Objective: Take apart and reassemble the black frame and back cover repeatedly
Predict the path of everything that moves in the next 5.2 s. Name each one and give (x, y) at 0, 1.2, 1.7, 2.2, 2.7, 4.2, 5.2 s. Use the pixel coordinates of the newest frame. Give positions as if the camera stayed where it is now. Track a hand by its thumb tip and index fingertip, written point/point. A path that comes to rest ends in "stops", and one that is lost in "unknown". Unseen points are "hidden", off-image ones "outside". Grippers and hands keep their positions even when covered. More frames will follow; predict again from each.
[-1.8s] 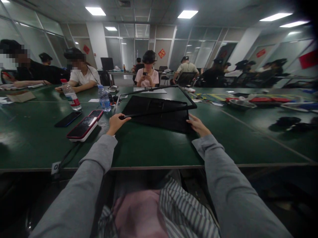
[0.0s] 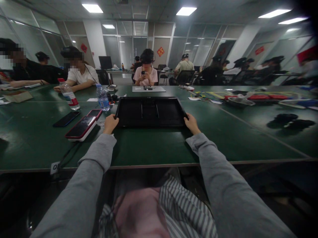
black rectangular bezel frame: (151, 112) (151, 112) (149, 112) (149, 112) (148, 112) (149, 113) (169, 109)
black plastic back cover: (151, 112) (151, 113) (149, 113) (149, 113) (148, 113) (149, 113) (169, 110)
right hand: (183, 117)/(183, 114) (182, 118)/(184, 114) (181, 115)/(182, 113) (181, 116)/(182, 114) (180, 115)/(182, 114) (181, 117)/(181, 113) (195, 115)/(197, 111)

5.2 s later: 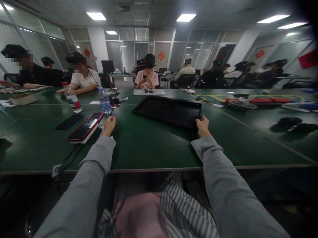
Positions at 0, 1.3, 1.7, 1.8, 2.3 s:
black rectangular bezel frame: (170, 112) (225, 97) (171, 95) (168, 97) (149, 111)
black plastic back cover: (170, 113) (226, 118) stops
right hand: (196, 119)/(197, 115) (214, 118)/(231, 109) (198, 112)/(208, 102) unknown

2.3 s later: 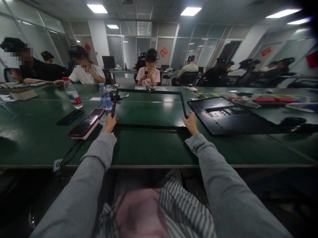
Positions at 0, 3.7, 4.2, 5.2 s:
black rectangular bezel frame: (150, 108) (149, 91) (154, 94) (155, 110)
black plastic back cover: (229, 116) (182, 108) (154, 112) (154, 112)
left hand: (116, 115)/(116, 115) (127, 112)/(123, 113) (128, 115)/(124, 113) (131, 123)/(128, 120)
right hand: (182, 116)/(186, 110) (194, 117)/(206, 112) unknown

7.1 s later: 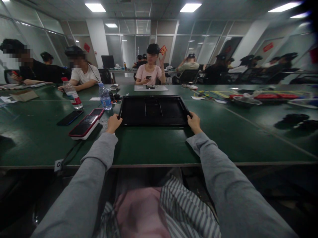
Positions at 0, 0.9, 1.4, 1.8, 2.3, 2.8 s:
right hand: (188, 116)/(187, 112) (184, 116)/(183, 112) (181, 115)/(182, 110) (182, 115)/(183, 111) (183, 115)/(183, 112) (183, 118)/(183, 114)

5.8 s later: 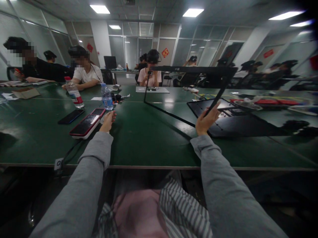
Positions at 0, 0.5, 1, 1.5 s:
black rectangular bezel frame: hidden (160, 100) (149, 110) (151, 115)
left hand: (114, 111)/(114, 112) (119, 109)/(120, 113) (118, 112)/(116, 116) (119, 118)/(118, 121)

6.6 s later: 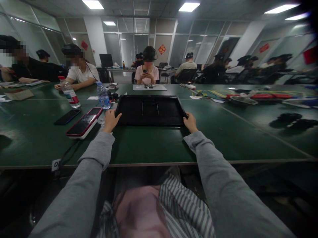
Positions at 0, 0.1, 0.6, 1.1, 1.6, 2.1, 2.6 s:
left hand: (121, 114)/(118, 111) (118, 115)/(116, 113) (117, 115)/(116, 113) (117, 115)/(117, 112) (114, 115)/(113, 114) (115, 115)/(113, 115) (112, 113)/(113, 115)

